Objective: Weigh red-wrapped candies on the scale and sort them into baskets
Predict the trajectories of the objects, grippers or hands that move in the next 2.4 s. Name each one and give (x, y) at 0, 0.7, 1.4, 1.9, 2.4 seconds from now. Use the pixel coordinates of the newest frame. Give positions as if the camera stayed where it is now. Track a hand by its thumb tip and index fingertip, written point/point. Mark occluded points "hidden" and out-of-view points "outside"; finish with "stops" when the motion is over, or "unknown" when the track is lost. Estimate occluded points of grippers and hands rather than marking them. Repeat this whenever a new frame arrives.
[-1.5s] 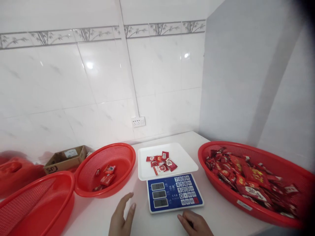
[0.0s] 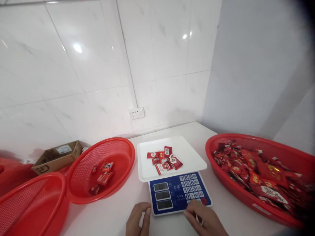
right hand: (184, 208)/(188, 218) (168, 169)/(161, 165) (166, 163)/(172, 170) (166, 168)/(171, 174) (172, 166)/(168, 167)

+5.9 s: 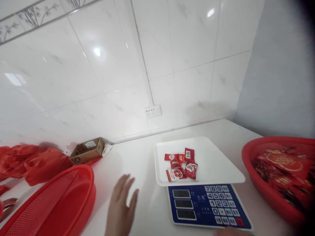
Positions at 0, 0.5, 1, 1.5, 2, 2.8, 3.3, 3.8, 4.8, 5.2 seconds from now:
red plastic basket: (54, 205) (98, 181) (125, 167) (122, 171) stops
red candy with white ring logo: (178, 174) (178, 174) (178, 174) (177, 174) (162, 176) (122, 181) stops
dark red candy with white emblem: (191, 170) (191, 170) (191, 170) (189, 172) (197, 175) hidden hidden hidden (162, 165) (159, 170)
small red candy: (175, 165) (175, 165) (175, 165) (175, 165) (175, 165) (166, 165) (162, 167) (162, 175) (139, 164) (139, 164)

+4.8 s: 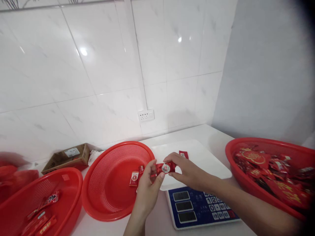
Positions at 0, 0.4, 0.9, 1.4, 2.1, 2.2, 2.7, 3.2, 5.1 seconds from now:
long red candy with round white label: hidden hidden (172, 179) (166, 170) (126, 198) stops
red candy with gold lettering: (178, 160) (178, 160) (178, 160) (178, 160) (175, 160) (172, 164) (153, 168) (124, 186) (124, 186)
dark red candy with rectangular label: (184, 155) (184, 155) (184, 155) (184, 155) (184, 155) (184, 155) (181, 159) (177, 162) hidden
left hand: (162, 171)/(158, 161) (165, 172)/(165, 170) (173, 179)/(166, 172) (156, 170)/(155, 166) (158, 170)/(157, 166) (163, 172)/(162, 167) (154, 168)/(151, 165) (157, 169)/(156, 166) unknown
right hand: (172, 173)/(164, 165) (167, 171)/(169, 177) (171, 171)/(176, 179) (172, 170)/(173, 175) (176, 160)/(171, 160) (173, 159)/(168, 159) (178, 156)/(171, 154) (181, 155)/(177, 159) (305, 184)/(292, 167)

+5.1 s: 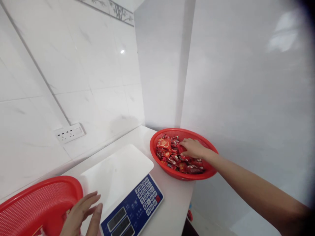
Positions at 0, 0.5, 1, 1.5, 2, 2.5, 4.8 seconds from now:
orange-red candy: hidden hidden (161, 138) (105, 179) stops
small orange-red candy: hidden hidden hidden (128, 163) (125, 156) (113, 171) (113, 171)

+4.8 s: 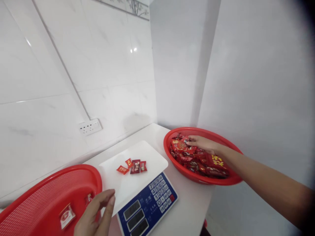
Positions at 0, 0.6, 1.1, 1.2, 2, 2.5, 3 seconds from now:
red and black candy: (187, 141) (133, 175) (126, 180) stops
red candy packet: hidden (145, 172) (165, 178) (173, 174) hidden hidden hidden
right hand: (185, 143)/(183, 143) (135, 168)/(133, 162) (158, 165)/(156, 161) (165, 162)/(164, 158) (197, 152)/(192, 151) (191, 155)/(190, 153) (188, 150)/(189, 148)

